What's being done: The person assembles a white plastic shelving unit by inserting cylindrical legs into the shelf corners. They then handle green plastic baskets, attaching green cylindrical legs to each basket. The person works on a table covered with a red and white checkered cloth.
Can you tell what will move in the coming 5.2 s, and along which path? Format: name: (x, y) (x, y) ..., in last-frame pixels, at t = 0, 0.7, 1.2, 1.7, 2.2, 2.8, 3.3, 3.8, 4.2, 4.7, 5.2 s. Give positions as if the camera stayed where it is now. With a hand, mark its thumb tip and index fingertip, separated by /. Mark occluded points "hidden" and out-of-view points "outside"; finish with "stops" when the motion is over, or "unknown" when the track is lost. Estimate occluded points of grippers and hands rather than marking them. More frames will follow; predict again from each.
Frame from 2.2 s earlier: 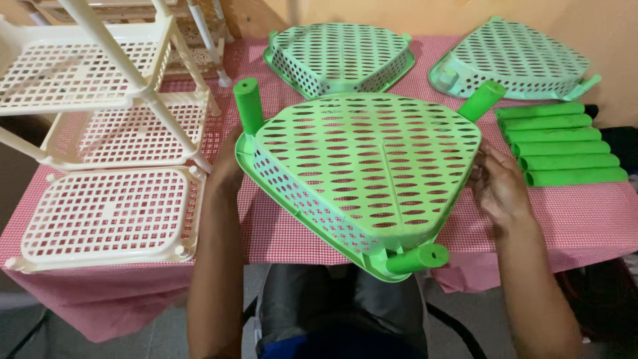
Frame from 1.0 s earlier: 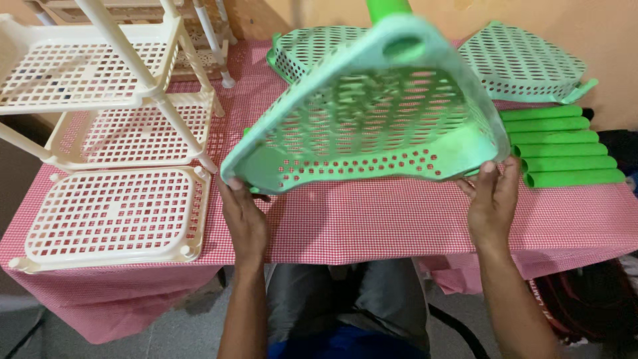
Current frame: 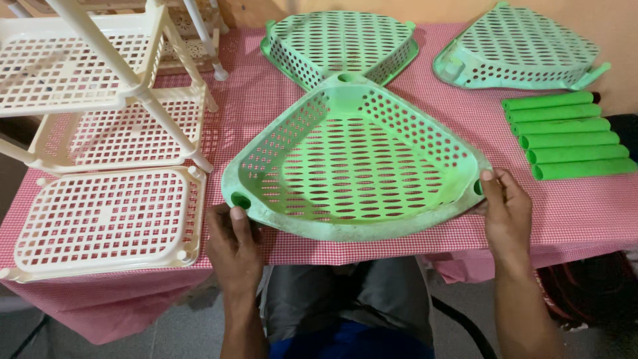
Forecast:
green triangular plastic basket: (354, 165) (340, 163) stops
green plastic tube leg: (584, 169) (584, 169) (584, 169) (584, 169) (578, 154) (581, 179) (532, 223) (412, 258) (345, 267) (336, 252) (351, 239)
left hand: (237, 208)/(238, 210) (261, 232)/(232, 219) (414, 237)/(394, 187) (559, 211)/(557, 171) (550, 201)/(539, 161) (532, 220)/(538, 181) (466, 250)/(489, 219) (356, 285)/(367, 256) (283, 293)/(288, 270) (268, 278)/(266, 252) (303, 262)/(279, 223)
right hand: (486, 173)/(474, 171) (487, 183)/(495, 167) (481, 208)/(523, 163) (568, 211)/(608, 183) (540, 189)/(551, 155) (536, 209)/(543, 180) (507, 246)/(518, 217) (451, 269)/(453, 236) (396, 272)/(407, 242) (393, 256)/(407, 233) (415, 236)/(423, 210)

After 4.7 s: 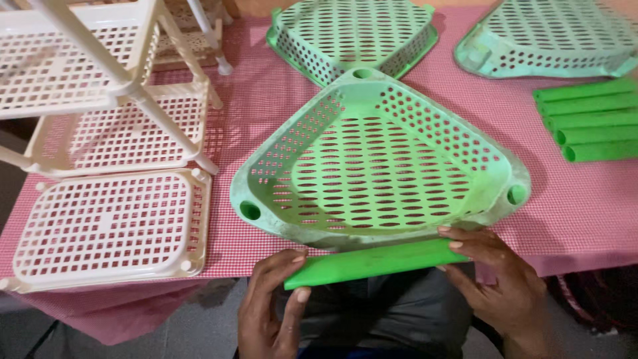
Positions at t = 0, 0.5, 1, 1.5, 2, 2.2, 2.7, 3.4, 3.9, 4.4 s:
green plastic tube leg: (377, 262) (400, 250) (542, 184) (606, 122) (620, 110) (621, 109) (608, 121) (601, 124) (592, 122) (590, 143)
left hand: (304, 289)/(301, 262) (348, 280)/(324, 239) (602, 203)/(635, 130) (616, 160)/(630, 78) (592, 160)/(610, 108) (593, 155)/(609, 111) (565, 167)/(576, 126) (539, 173)/(547, 139) (539, 174)/(541, 141) (567, 199)/(576, 167)
right hand: (437, 265)/(455, 242) (460, 244)/(473, 217) (499, 215)/(519, 182) (512, 195)/(537, 163) (507, 194)/(527, 163) (510, 192)/(529, 160) (514, 190)/(541, 150) (521, 179)/(534, 155) (519, 181)/(530, 154) (545, 191)/(573, 147)

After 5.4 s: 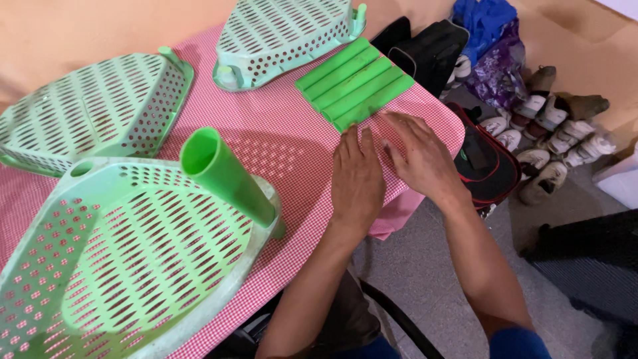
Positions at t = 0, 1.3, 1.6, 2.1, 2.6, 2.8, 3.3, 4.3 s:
green plastic tube leg: (375, 103) (400, 178) (387, 230) (221, 341) outside outside outside outside
left hand: (369, 161)/(361, 128) (370, 202)/(363, 169) (349, 269)/(344, 225) outside/(179, 343) outside outside outside outside
right hand: (386, 144)/(384, 111) (386, 198)/(380, 173) (375, 254)/(367, 224) (253, 333)/(231, 305) outside outside outside outside

